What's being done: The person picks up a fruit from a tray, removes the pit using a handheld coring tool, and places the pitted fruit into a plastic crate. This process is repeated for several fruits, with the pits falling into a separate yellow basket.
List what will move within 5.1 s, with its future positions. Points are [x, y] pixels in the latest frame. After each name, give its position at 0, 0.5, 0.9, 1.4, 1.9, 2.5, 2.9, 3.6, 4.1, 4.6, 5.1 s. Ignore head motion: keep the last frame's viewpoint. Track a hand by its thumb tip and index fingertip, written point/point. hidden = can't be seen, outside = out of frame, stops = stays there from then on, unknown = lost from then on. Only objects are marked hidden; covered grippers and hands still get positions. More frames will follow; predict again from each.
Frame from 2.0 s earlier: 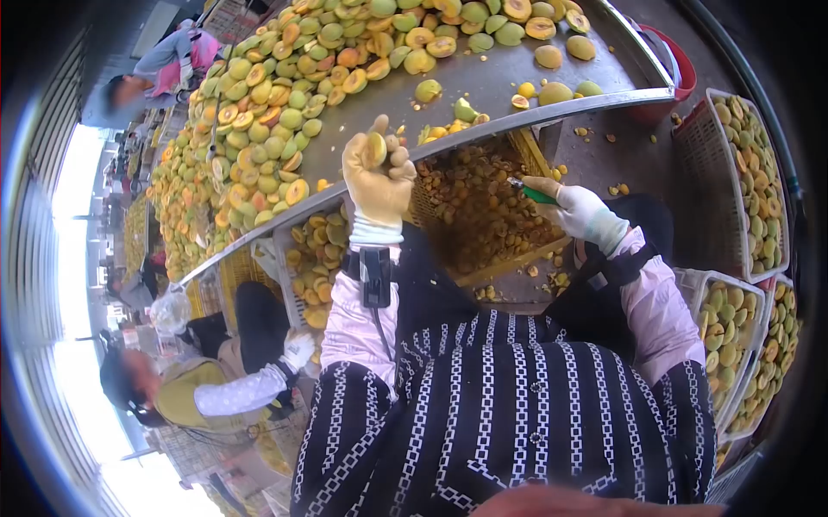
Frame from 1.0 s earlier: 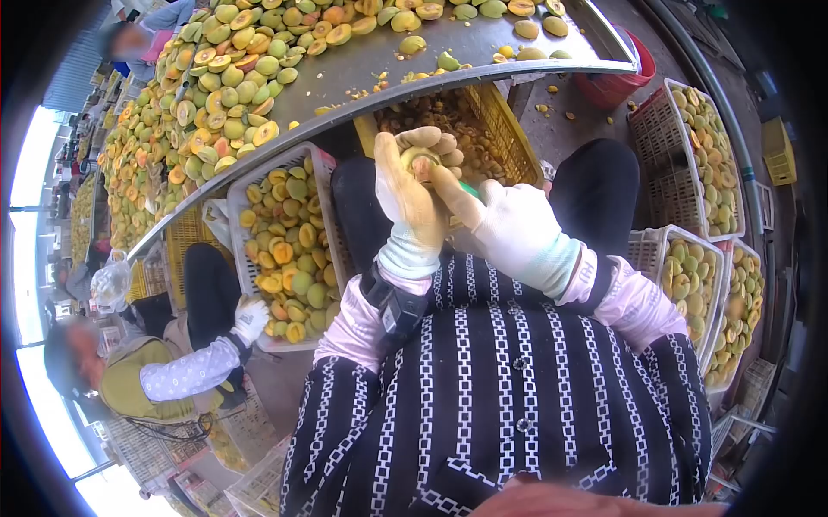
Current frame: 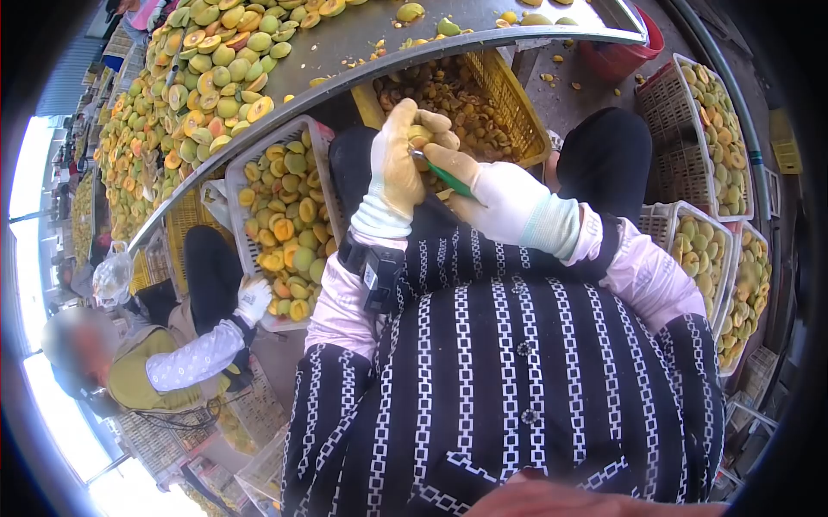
green-handled coring tool: [450, 180] [459, 175] [488, 158] [468, 135] [479, 125] [505, 147] [528, 134] [505, 134] [485, 129] [499, 139] [508, 88]
small yellow-green peach half: [419, 140] [430, 143] [405, 123] [452, 134] [458, 144] [438, 142] [432, 151] [447, 139] [426, 114] [276, 222] hidden
left hand: [402, 103]/[437, 124] [409, 109]/[442, 125] [370, 103]/[406, 98] [423, 113]/[455, 97] [440, 135]/[466, 124] [437, 134]/[439, 133] [431, 144]/[437, 140] [448, 133]/[447, 128] [428, 106]/[424, 100] [278, 215]/[275, 213] [327, 45]/[322, 42]
right hand: [459, 197]/[429, 152] [460, 199]/[437, 155] [492, 169]/[467, 140] [477, 152]/[452, 115] [480, 144]/[461, 104] [522, 170]/[478, 142] [542, 149]/[502, 126] [522, 158]/[480, 127] [506, 154]/[459, 118] [507, 152]/[484, 120] [514, 104]/[507, 84]

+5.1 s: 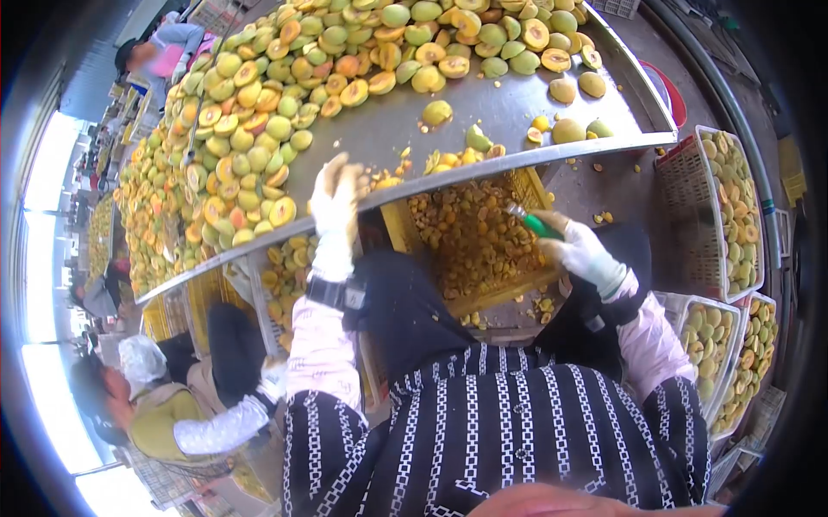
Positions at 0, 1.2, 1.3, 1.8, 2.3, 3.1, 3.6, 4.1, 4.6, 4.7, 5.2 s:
green-handled coring tool: [536, 225] [541, 260] [529, 299] [520, 305] [517, 336] [520, 318] [507, 329] [490, 313] [475, 327] [471, 317] [468, 310]
large orange-yellow peach half: hidden [431, 247] [438, 271] [476, 308] [460, 307] [477, 316] [460, 321] [460, 327] [436, 340] [443, 325] [449, 298]
left hand: [351, 168]/[345, 158] [390, 243]/[431, 211] [397, 269]/[436, 236] [440, 308]/[482, 282] [416, 295]/[463, 268] [435, 306]/[468, 273] [414, 315]/[437, 268] [408, 323]/[436, 285] [435, 344]/[414, 302] [415, 321]/[411, 277] [423, 273]/[446, 251]
right hand: [540, 246]/[535, 217] [538, 283]/[530, 243] [525, 316]/[520, 274] [513, 334]/[510, 282] [517, 347]/[513, 315] [509, 341]/[518, 288] [512, 345]/[519, 308] [502, 331]/[508, 317] [474, 348]/[485, 326] [479, 341]/[488, 321] [480, 338]/[482, 310]

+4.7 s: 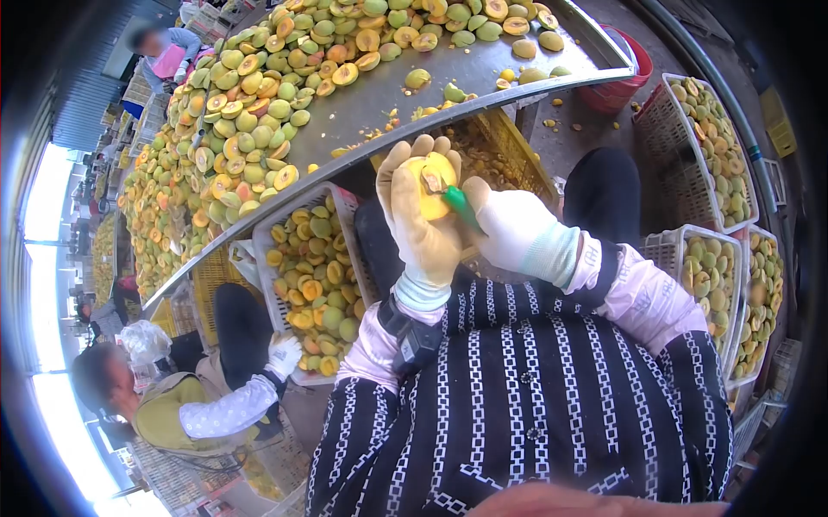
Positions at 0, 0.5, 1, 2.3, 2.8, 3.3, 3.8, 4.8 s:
green-handled coring tool: [458, 202] [457, 207] [458, 218] [466, 222] [464, 202] [476, 193] [486, 147] [477, 198]
large orange-yellow peach half: [428, 185] [436, 187] [439, 200] [446, 212] [442, 194] [443, 187] [459, 172] [445, 194]
left hand: [402, 176]/[397, 148] [408, 160]/[428, 149] [419, 168]/[438, 167] [415, 182]/[449, 183] [406, 164]/[442, 162] [406, 162]/[438, 156] [432, 168]/[459, 152] [399, 173]/[455, 166]
right hand: [469, 226]/[474, 203] [472, 233]/[470, 208] [467, 247]/[464, 228] [482, 236]/[480, 217] [479, 213]/[480, 198] [482, 210]/[483, 189] [471, 177]/[462, 153] [487, 213]/[482, 179]

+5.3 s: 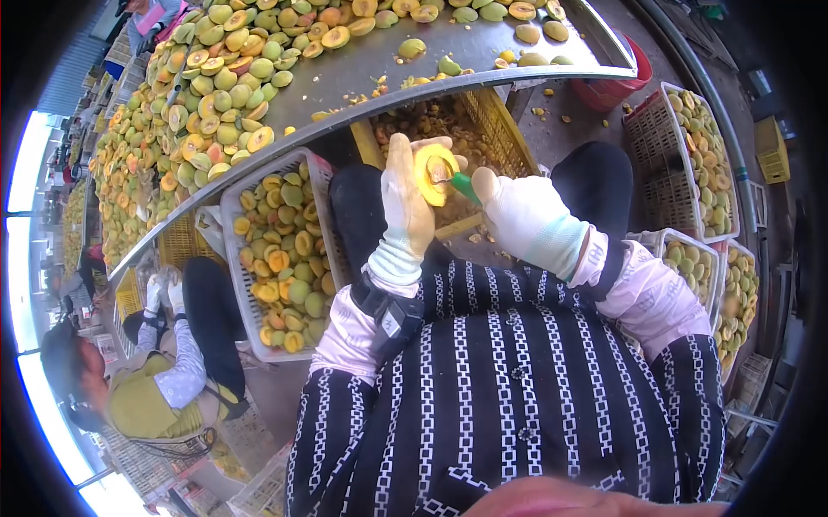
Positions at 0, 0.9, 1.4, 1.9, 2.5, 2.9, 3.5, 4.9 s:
green-handled coring tool: [464, 186] [471, 200] [474, 214] [471, 212] [478, 236] [519, 157] [499, 167] [473, 195]
large orange-yellow peach half: [435, 173] [448, 188] [451, 197] [455, 194] [453, 190] [438, 148] [409, 163] [454, 189]
left hand: [392, 139]/[447, 144] [429, 150]/[453, 168] [441, 151]/[467, 183] [438, 159]/[454, 165] [435, 143]/[480, 168] [404, 132]/[435, 117] [395, 177]/[403, 136] [438, 178]/[454, 163]
right hand: [491, 214]/[487, 190] [485, 217]/[486, 200] [483, 238]/[485, 217] [485, 233]/[480, 214] [484, 269]/[482, 269] [501, 164]/[505, 169] [489, 173]/[480, 165] [475, 209]/[469, 191]

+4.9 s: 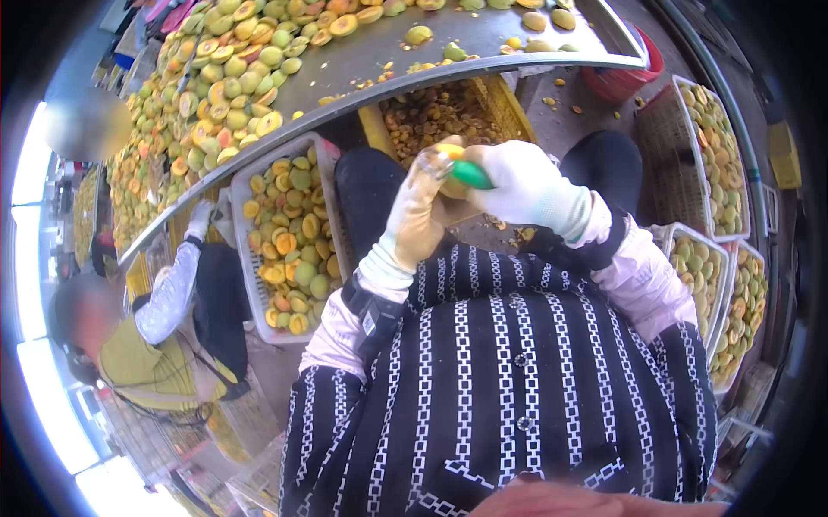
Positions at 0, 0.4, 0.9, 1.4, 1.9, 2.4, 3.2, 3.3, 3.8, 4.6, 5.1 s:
green-handled coring tool: [471, 174] [521, 154] [545, 170] [511, 160] [493, 159] [504, 141] [529, 126] [531, 126] [532, 134] [469, 153] [466, 158]
large orange-yellow peach half: [452, 168] [349, 216] [293, 322] [296, 298] hidden hidden hidden hidden hidden hidden hidden
yellow peach half: hidden hidden hidden hidden hidden hidden [432, 5] [444, 6] [416, 32] [429, 140] [426, 142]
left hand: [434, 157]/[453, 143] [334, 225]/[342, 198] [272, 301]/[257, 307] [274, 286]/[258, 294] [288, 271]/[269, 266] [262, 274]/[250, 273] [439, 0]/outside [452, 2]/outside [392, 24]/[415, 21] [378, 112]/[433, 93] [385, 121]/[427, 107]
right hand: [473, 189]/[467, 171] [500, 150]/[492, 151] [526, 166]/[521, 158] [494, 162]/[494, 155] [475, 162]/[477, 156] [486, 142]/[494, 136] [544, 132]/[536, 129] [546, 132]/[540, 132] [543, 143]/[526, 128] [486, 177]/[460, 130] [478, 193]/[455, 139]

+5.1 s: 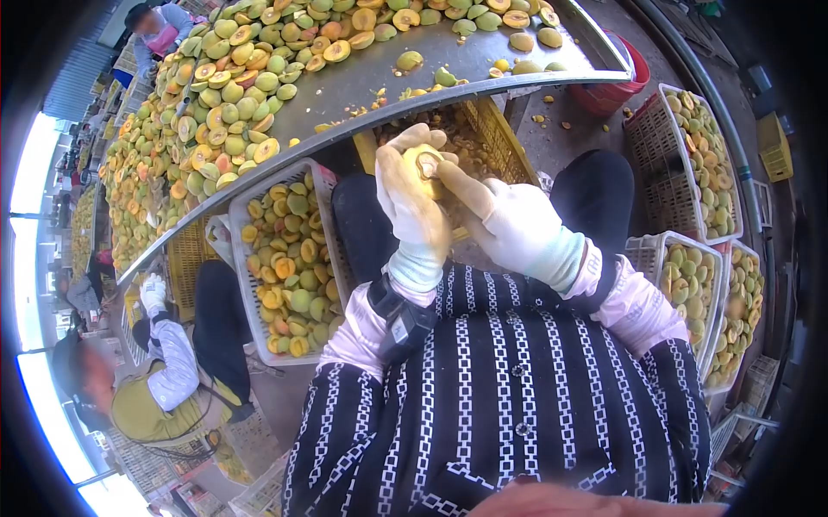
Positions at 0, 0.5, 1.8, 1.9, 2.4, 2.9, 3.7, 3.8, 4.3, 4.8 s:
green-handled coring tool: [459, 184] [466, 180] [517, 157] [507, 162] [487, 173] [469, 192] [470, 198] [472, 196] [512, 189] [506, 197]
yellow peach half: [422, 171] [415, 164] [438, 144] [450, 144] [459, 162] [443, 166] [444, 175] [445, 170] [420, 167] [385, 191]
left hand: [383, 152]/[421, 136] [382, 138]/[420, 127] [405, 125]/[433, 105] [417, 126]/[448, 105] [418, 139]/[458, 123] [401, 134]/[448, 136] [422, 142]/[451, 145] [417, 137]/[448, 137] [389, 151]/[418, 140] [358, 187]/[385, 172]
right hand: [472, 217]/[449, 166] [461, 186]/[442, 137] [514, 167]/[519, 141] [503, 179]/[506, 143] [505, 191]/[508, 175] [471, 211]/[482, 196] [467, 228]/[468, 226] [468, 221]/[481, 234] [494, 176]/[490, 185] [504, 205]/[500, 203]

